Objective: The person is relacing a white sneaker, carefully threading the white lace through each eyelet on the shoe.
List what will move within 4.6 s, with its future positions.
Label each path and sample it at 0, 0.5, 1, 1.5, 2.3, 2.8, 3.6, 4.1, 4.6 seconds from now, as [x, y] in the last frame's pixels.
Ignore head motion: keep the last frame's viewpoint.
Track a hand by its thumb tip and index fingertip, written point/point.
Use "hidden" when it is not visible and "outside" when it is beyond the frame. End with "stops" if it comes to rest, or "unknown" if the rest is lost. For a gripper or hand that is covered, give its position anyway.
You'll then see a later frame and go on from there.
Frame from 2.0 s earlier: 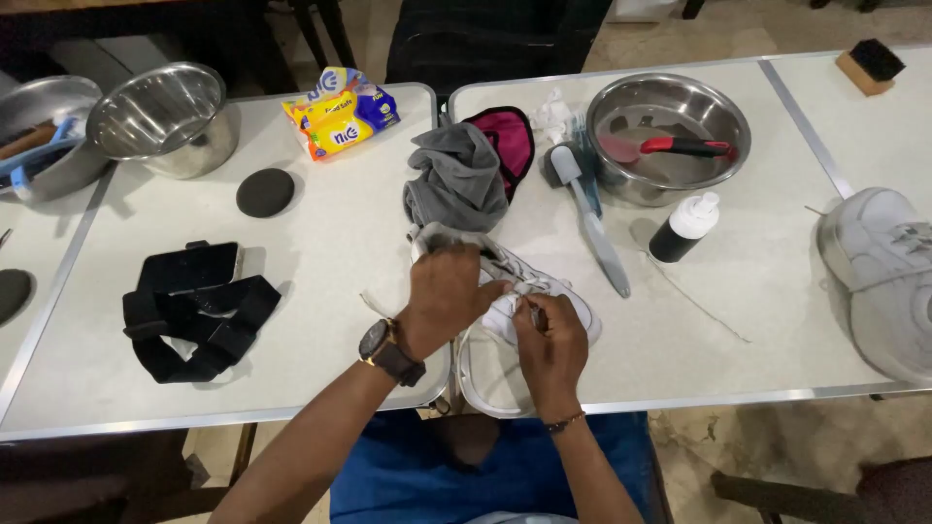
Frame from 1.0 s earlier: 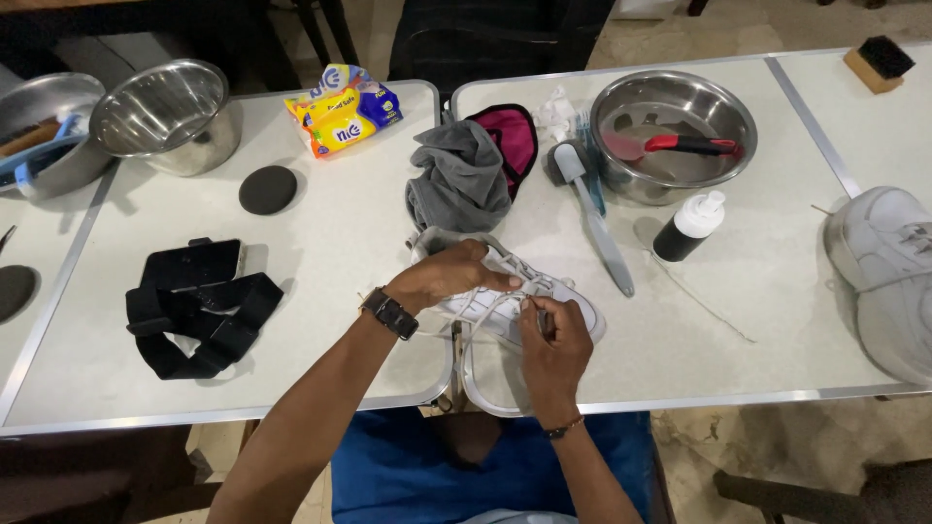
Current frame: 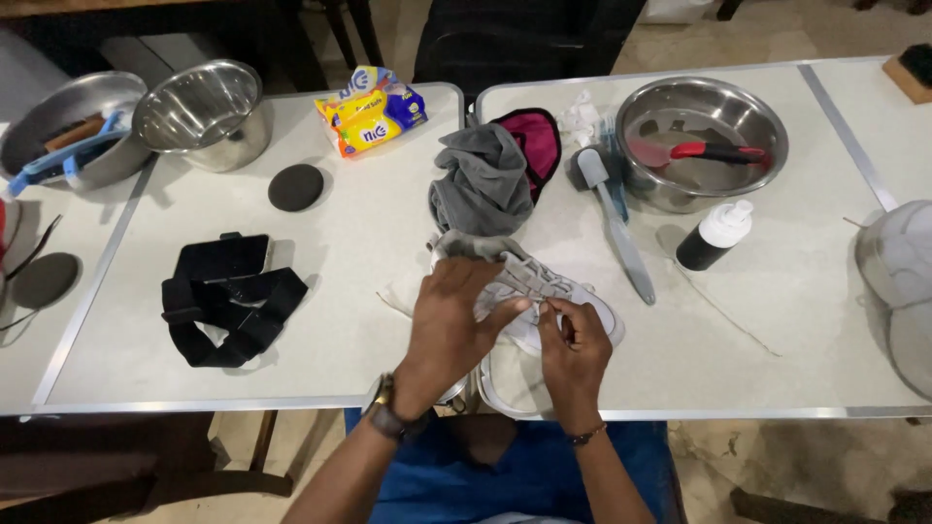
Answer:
left hand: [528, 305]/[507, 268] [182, 427]/[256, 496] [211, 418]/[321, 449] [532, 295]/[546, 275] [534, 293]/[529, 269] [540, 296]/[519, 254] [536, 299]/[528, 279] [530, 292]/[535, 275] [530, 291]/[540, 277]
right hand: [548, 306]/[548, 300] [544, 308]/[546, 297] [544, 306]/[546, 296] [546, 303]/[545, 296] [558, 299]/[559, 281] [553, 297]/[554, 278] stops

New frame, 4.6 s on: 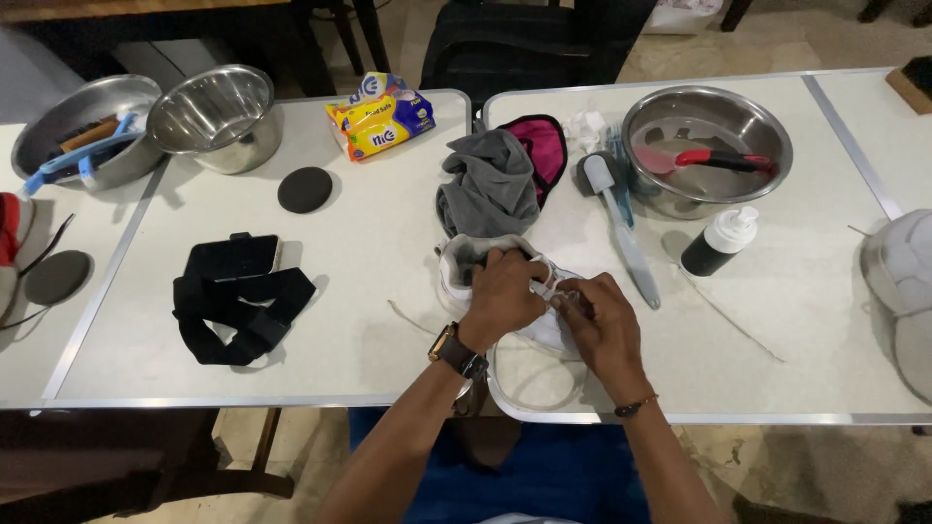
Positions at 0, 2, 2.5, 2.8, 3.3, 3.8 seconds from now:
white sneaker: [527, 294] [534, 296] [519, 294] [494, 299] [549, 307] [589, 308]
white shoelace: [552, 291] [598, 280] [588, 290] [579, 300] [609, 304] [632, 309]
left hand: [536, 297]/[546, 283] [555, 298]/[546, 274] [547, 297]/[535, 273] [520, 302]/[506, 286] [580, 307]/[569, 293] [613, 308]/[608, 285]
right hand: [558, 297]/[559, 288] [908, 257]/[896, 283] unknown

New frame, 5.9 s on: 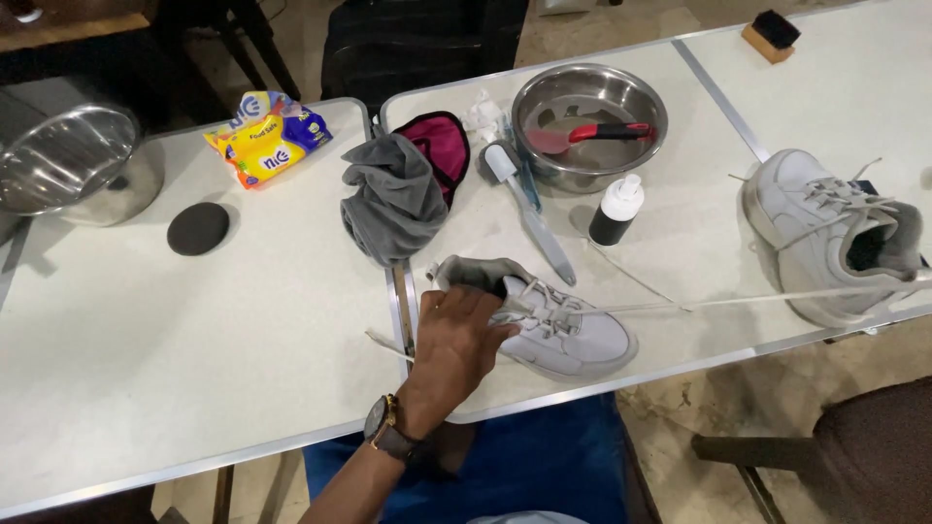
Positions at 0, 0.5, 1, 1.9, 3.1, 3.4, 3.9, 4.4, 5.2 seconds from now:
white sneaker: [533, 320] [496, 322] [489, 324] [487, 328] [467, 336] [469, 336] stops
white shoelace: hidden [557, 293] [518, 301] [517, 306] [495, 314] stops
left hand: [516, 326]/[501, 305] [494, 327]/[459, 302] [494, 294]/[500, 288] [492, 296]/[497, 296] [472, 301]/[479, 298] [478, 301]/[482, 297] stops

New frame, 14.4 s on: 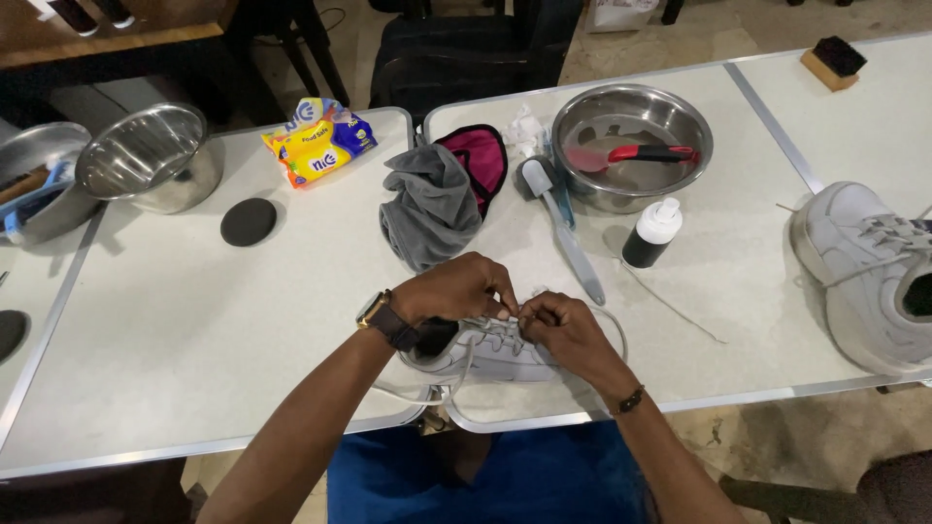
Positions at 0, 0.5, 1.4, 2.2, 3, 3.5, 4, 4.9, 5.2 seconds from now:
left hand: [512, 317]/[515, 306] [502, 307]/[502, 311] [509, 309]/[511, 308] [501, 306]/[504, 316] [508, 298]/[498, 314] [499, 310]/[495, 312] [501, 319]/[494, 319] stops

